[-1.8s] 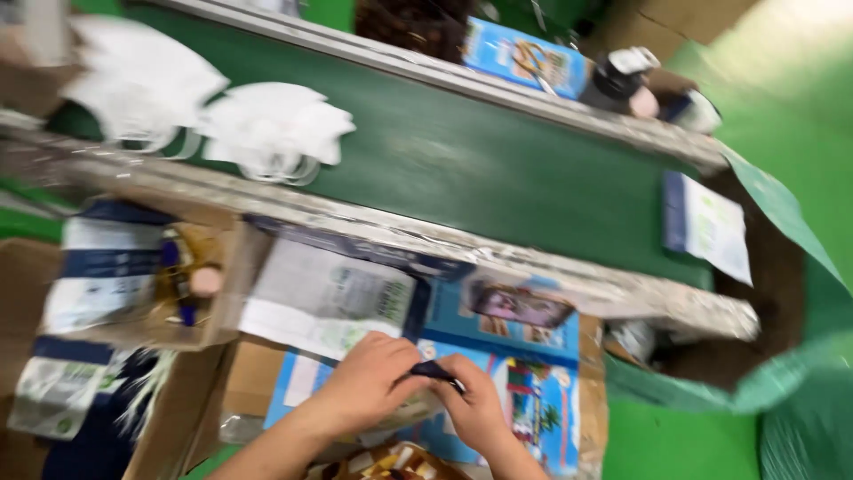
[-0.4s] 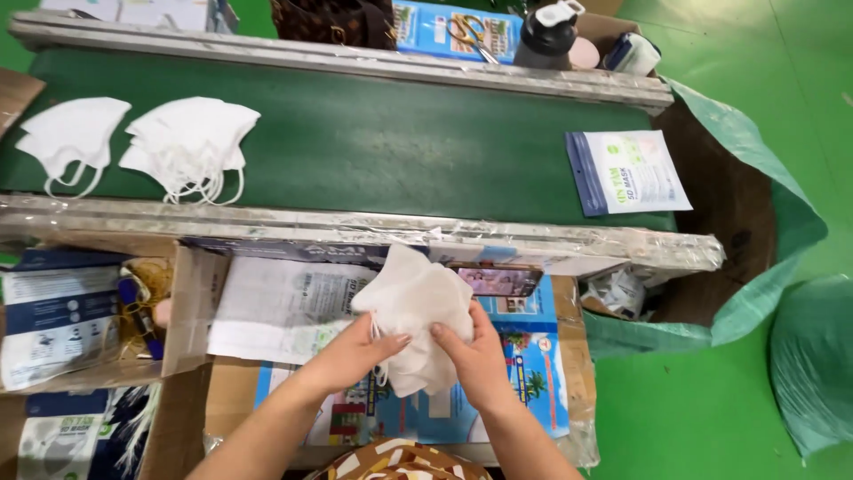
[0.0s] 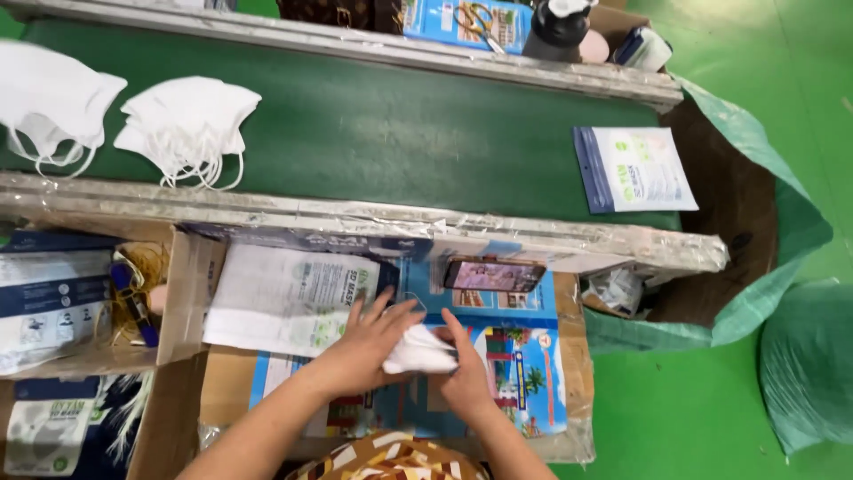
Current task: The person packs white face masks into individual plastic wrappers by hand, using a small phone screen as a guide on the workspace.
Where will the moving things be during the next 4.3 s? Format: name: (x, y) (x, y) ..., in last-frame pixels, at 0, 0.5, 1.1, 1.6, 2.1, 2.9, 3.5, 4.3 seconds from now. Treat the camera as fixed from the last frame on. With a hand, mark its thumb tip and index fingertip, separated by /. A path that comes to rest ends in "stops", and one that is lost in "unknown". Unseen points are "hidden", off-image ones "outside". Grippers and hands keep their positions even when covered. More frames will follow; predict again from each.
white and navy mask pouch: (300, 300) (300, 300) (300, 300) (300, 300) (362, 301) (380, 391) (391, 387) (653, 208)
bunch of white face masks: (421, 351) (428, 349) (576, 432) (432, 343) (413, 348) hidden hidden hidden
bunch of white face masks: (187, 123) (187, 123) (187, 123) (187, 123) (187, 123) (187, 123) (187, 123) (246, 117)
left hand: (400, 381)/(421, 306) (411, 364)/(433, 310) (382, 325)/(374, 303) (385, 328)/(380, 317) (390, 345)/(388, 337) (382, 333)/(380, 335) (396, 358)/(397, 349) (303, 167)/(271, 97)
right hand: (415, 370)/(446, 312) (409, 370)/(417, 340) (486, 364)/(471, 350) (445, 372)/(436, 334) (420, 341)/(420, 330) (406, 390)/(398, 376) (405, 361)/(406, 358) (456, 346)/(458, 338)

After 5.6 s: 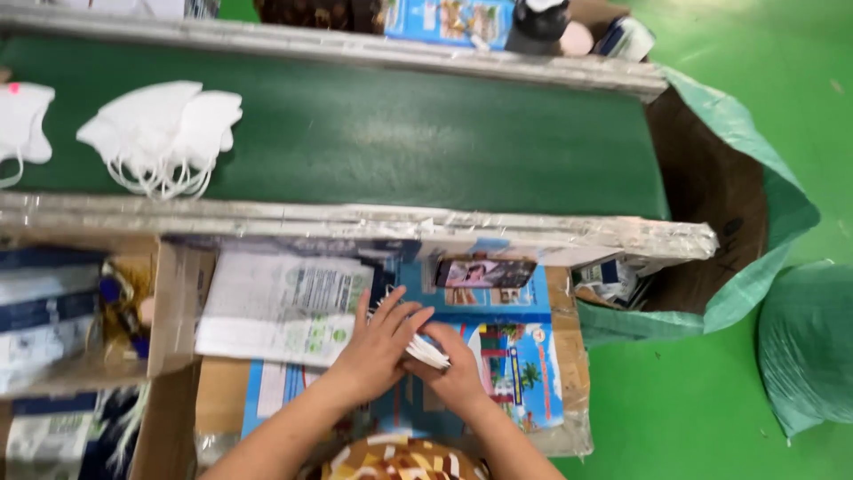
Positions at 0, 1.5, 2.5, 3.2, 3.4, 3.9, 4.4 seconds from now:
white and navy mask pouch: (291, 307) (328, 316) (351, 347) (374, 405) (383, 404) (383, 374) (639, 197)
bunch of white face masks: (426, 351) (416, 338) (385, 359) hidden hidden hidden hidden
bunch of white face masks: (163, 133) (163, 133) (163, 133) (163, 133) (163, 133) (163, 133) (155, 108)
left hand: (409, 354)/(421, 302) (399, 324)/(389, 323) (329, 318)/(327, 313) (381, 370)/(378, 356) (397, 388)/(393, 376) (373, 380)/(372, 372) (284, 160)/(236, 83)
right hand: (409, 362)/(419, 331) (443, 326)/(445, 316) (380, 384)/(368, 365) (394, 399)/(390, 374) (398, 382)/(399, 369) (417, 368)/(414, 361) (453, 330)/(460, 317)

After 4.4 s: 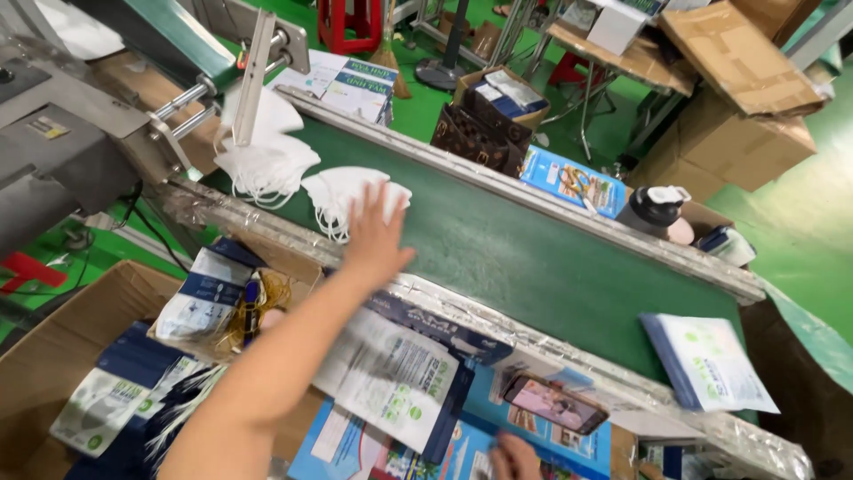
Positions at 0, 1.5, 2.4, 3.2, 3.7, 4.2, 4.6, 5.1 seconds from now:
white and navy mask pouch: (397, 381) (397, 381) (397, 381) (419, 376) (440, 388) (428, 426) (452, 460) (440, 423)
bunch of white face masks: (353, 197) (487, 443) (505, 419) (459, 442) (473, 431) hidden hidden hidden
left hand: (411, 250)/(401, 192) (470, 457)/(492, 405) (440, 421)/(440, 401) (447, 412)/(447, 413) (460, 413)/(455, 401) (459, 424)/(455, 418) (458, 438)/(452, 432) (433, 375)/(434, 367)
right hand: (497, 447)/(506, 436) (478, 464)/(496, 431) (500, 446)/(513, 421) (466, 456)/(472, 434) (447, 462)/(440, 452) (434, 479)/(433, 473) (453, 452)/(457, 436) (485, 451)/(489, 451)

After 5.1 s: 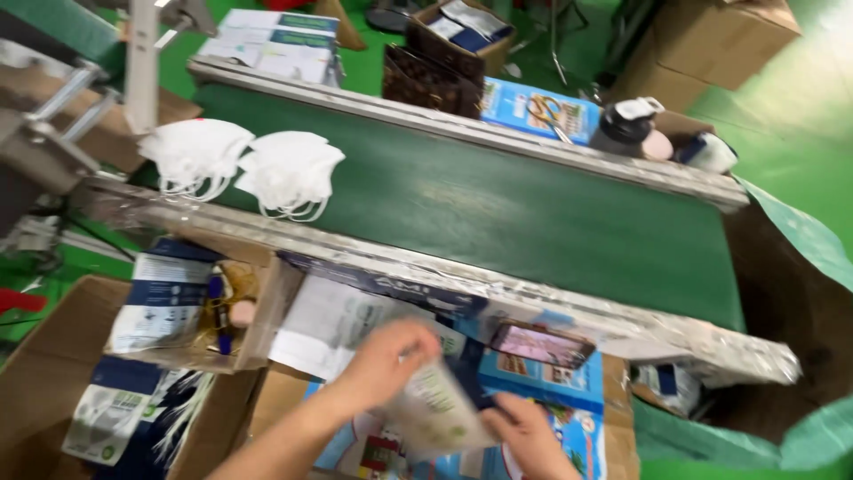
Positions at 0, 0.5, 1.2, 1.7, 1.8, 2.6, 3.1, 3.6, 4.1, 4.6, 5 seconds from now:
white and navy mask pouch: (440, 400) (733, 235) (733, 235) hidden hidden hidden hidden hidden hidden hidden hidden
white and navy mask pouch: (373, 327) (373, 327) (373, 327) (373, 327) (373, 327) (373, 327) (373, 327) (466, 370) (458, 439) (471, 416) (494, 438)
bunch of white face masks: (289, 171) (316, 156) (499, 389) (501, 401) (499, 392) (578, 403) (510, 408) (508, 418) (480, 411) hidden hidden
left hand: (429, 351)/(428, 343) (314, 187)/(307, 163) (462, 426)/(478, 347) (470, 424)/(499, 366) (476, 410)/(499, 361) (451, 395)/(459, 366) (455, 378)/(449, 366) (460, 417)/(447, 412) (455, 386)/(450, 381) (440, 371)/(440, 373) (460, 419)/(461, 413)
right hand: (494, 415)/(498, 414) (536, 411)/(525, 395) (484, 417)/(523, 371) (463, 432)/(527, 372) (473, 421)/(503, 383) (571, 421)/(569, 419) (510, 439)/(514, 404) (488, 407)/(491, 400) (456, 443)/(454, 420) (462, 441)/(459, 421) (467, 428)/(469, 424)

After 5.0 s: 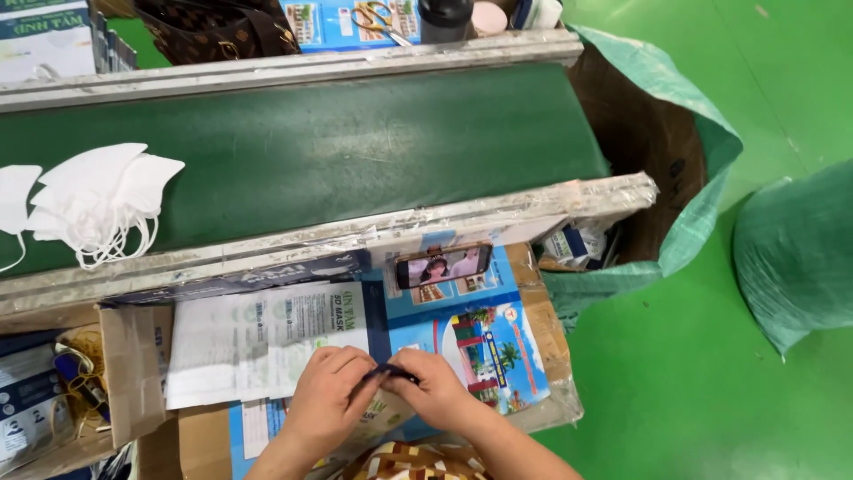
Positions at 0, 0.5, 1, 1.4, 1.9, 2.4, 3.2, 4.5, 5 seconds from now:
white and navy mask pouch: (377, 407) (510, 164) (529, 111) (529, 111) (529, 111) hidden hidden hidden hidden
white and navy mask pouch: hidden (306, 340) (266, 345) (277, 366) (266, 344) (258, 342) stops
stack of empty mask pouches: (264, 341) (271, 344) (252, 348) (245, 358) (234, 352) (218, 352) stops
bunch of white face masks: (104, 197) (104, 197) (104, 197) (104, 197) (104, 197) (104, 197) (344, 344) (396, 347) (431, 329)
left hand: (375, 382)/(374, 375) (308, 359)/(261, 316) (242, 373)/(200, 340) (287, 422)/(281, 360) (261, 402)/(260, 361) (214, 274)/(170, 232) (326, 363)/(331, 348) (369, 369)/(377, 322) (336, 346)/(326, 315)
right hand: (390, 383)/(391, 378) (455, 320)/(451, 297) (329, 381)/(325, 341) (328, 376)/(337, 326) (318, 402)/(319, 349) (352, 384)/(349, 348) (381, 362)/(376, 320) (404, 360)/(397, 338) (450, 338)/(446, 316)

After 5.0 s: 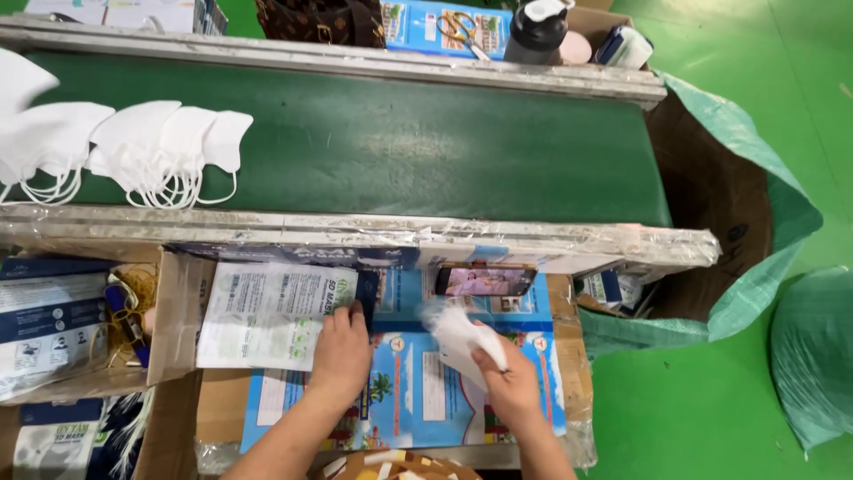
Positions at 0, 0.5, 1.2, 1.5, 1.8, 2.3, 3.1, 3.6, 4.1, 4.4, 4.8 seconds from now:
white and navy mask pouch: (287, 316) (287, 316) (290, 336) (345, 392) (351, 397) (367, 380) (585, 179) (585, 179) hidden hidden hidden
bunch of white face masks: (467, 341) (437, 350) (399, 328) (388, 351) hidden hidden hidden hidden hidden hidden hidden
bunch of white face masks: (169, 147) (169, 147) (169, 147) (169, 147) (169, 147) (169, 147) (205, 158) (343, 262) (403, 356) (404, 357) (412, 352)
left hand: (358, 336)/(355, 304) (354, 331)/(350, 311) (373, 353)/(364, 352) (364, 330)/(363, 316) (373, 347)/(372, 347) (372, 351)/(371, 344) (289, 182)/(239, 127) (321, 264)/(331, 244) (388, 383)/(394, 304) (393, 374)/(410, 313) (398, 369)/(403, 316)
right hand: (475, 353)/(474, 330) (448, 372)/(440, 340) (389, 350)/(386, 341) (379, 381)/(377, 367) (388, 398)/(382, 393) (393, 370)/(389, 356) (481, 335)/(465, 321) (454, 325)/(449, 293) (410, 371)/(431, 320) (393, 386)/(415, 329) (406, 364)/(409, 342)

